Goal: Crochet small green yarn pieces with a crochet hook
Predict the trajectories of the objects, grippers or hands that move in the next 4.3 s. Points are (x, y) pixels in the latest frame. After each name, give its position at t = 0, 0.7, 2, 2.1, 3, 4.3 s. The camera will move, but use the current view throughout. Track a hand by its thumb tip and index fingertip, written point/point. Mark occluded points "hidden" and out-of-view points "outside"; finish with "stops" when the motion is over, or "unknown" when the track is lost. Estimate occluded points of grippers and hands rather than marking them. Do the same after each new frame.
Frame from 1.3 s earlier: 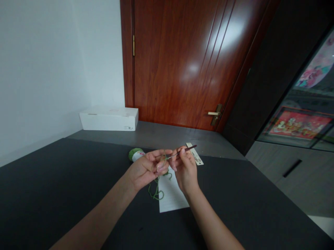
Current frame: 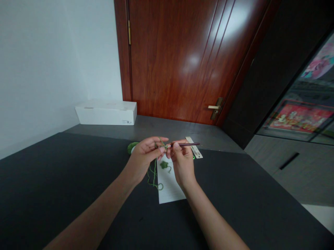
left hand: (166, 149)/(168, 140) (166, 150)/(168, 141) (163, 148)/(167, 138) (166, 149)/(167, 139) (167, 153)/(168, 141) (169, 160)/(170, 141)

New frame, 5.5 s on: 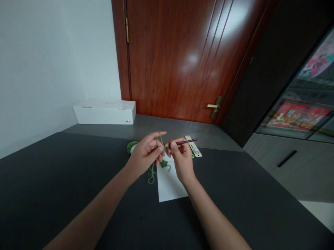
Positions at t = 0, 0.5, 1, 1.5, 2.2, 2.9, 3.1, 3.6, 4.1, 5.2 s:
dark brown crochet hook: (181, 142) (176, 137) (176, 136) (179, 137) (175, 135) (176, 134) (177, 136) (177, 138) (178, 139) (183, 148)
pink stitch marker: hidden (180, 162) (176, 158) (172, 153) (163, 148) (161, 148) (161, 149) (168, 144) hidden (167, 173)
left hand: (167, 148)/(166, 134) (161, 144)/(160, 133) (161, 144)/(160, 133) (161, 143)/(159, 131) (159, 142)/(156, 130) (160, 142)/(156, 129) (160, 143)/(157, 130) (160, 143)/(157, 130) (161, 143)/(158, 130) (167, 149)/(164, 132)
right hand: (172, 143)/(173, 144) (190, 154)/(189, 152) (181, 164)/(180, 162) (171, 152)/(169, 152) (163, 149)/(164, 145) (158, 150)/(161, 152) (156, 152)/(160, 152) (166, 145)/(168, 146) (169, 170)/(167, 170) (168, 147)/(171, 146)

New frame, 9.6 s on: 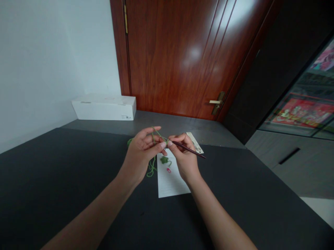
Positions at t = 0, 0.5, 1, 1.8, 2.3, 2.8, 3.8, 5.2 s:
dark brown crochet hook: (185, 147) (185, 148) (185, 148) (185, 147) (185, 146) (180, 142) (176, 141) (184, 144)
green yarn with crochet piece in progress: (166, 142) (166, 141) (165, 142) (167, 142) (165, 143) (160, 142) (159, 142) (164, 145)
pink stitch marker: (169, 170) (169, 170) (169, 170) (169, 170) (169, 170) (169, 170) (165, 145) (167, 144)
left hand: (167, 144)/(161, 129) (167, 144)/(161, 128) (167, 144)/(160, 125) (167, 144)/(160, 127) (165, 141)/(160, 126) (159, 138)/(155, 125) (157, 138)/(154, 125) (164, 143)/(162, 130)
right hand: (167, 144)/(175, 144) (167, 144)/(175, 144) (167, 144)/(174, 144) (169, 144)/(174, 144) (173, 141)/(174, 145) (165, 158)/(167, 156) (163, 144)/(166, 150) (165, 144)/(170, 146)

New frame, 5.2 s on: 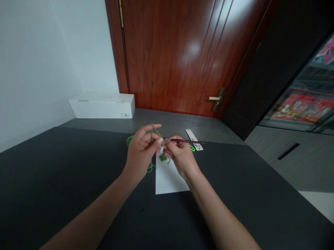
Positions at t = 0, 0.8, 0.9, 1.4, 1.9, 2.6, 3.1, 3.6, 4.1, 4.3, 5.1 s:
dark brown crochet hook: (184, 141) (187, 144) (187, 145) (188, 152) (186, 161) (187, 162) (187, 151) (184, 143) (181, 140) (181, 138) (174, 133)
left hand: (163, 140)/(160, 127) (163, 141)/(158, 124) (163, 141)/(158, 124) (163, 142)/(158, 124) (161, 143)/(156, 125) (162, 143)/(155, 125) (162, 141)/(156, 123) (163, 140)/(158, 124) (163, 139)/(158, 125) (164, 141)/(160, 127) (164, 143)/(159, 134)
right hand: (164, 141)/(170, 144) (164, 141)/(168, 142) (164, 140)/(169, 143) (166, 140)/(167, 137) (166, 141)/(163, 140) (169, 142)/(169, 143) (166, 141)/(168, 135) (164, 140)/(166, 140) (162, 140)/(164, 142) (163, 141)/(166, 141) (161, 143)/(164, 145)

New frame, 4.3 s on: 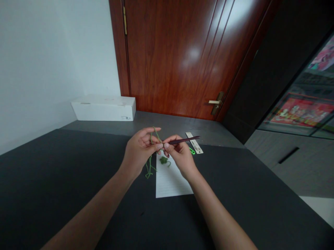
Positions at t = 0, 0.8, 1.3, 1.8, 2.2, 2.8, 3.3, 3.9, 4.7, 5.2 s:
dark brown crochet hook: (181, 141) (175, 137) (175, 136) (172, 135) (173, 135) (177, 137) (177, 137) (182, 151) (187, 163) (187, 159)
left hand: (164, 144)/(161, 130) (164, 146)/(160, 137) (164, 146)/(159, 136) (161, 144)/(157, 135) (161, 143)/(156, 134) (164, 144)/(158, 134) (164, 144)/(159, 134) (161, 142)/(154, 130) (160, 143)/(153, 136) (159, 143)/(161, 146)
right hand: (164, 144)/(166, 144) (162, 146)/(164, 148) (160, 146)/(164, 149) (162, 147)/(162, 150) (162, 145)/(166, 147) (160, 146)/(166, 148) (160, 147)/(166, 149) (161, 145)/(167, 146) (163, 148)/(169, 149) (167, 144)/(171, 146)

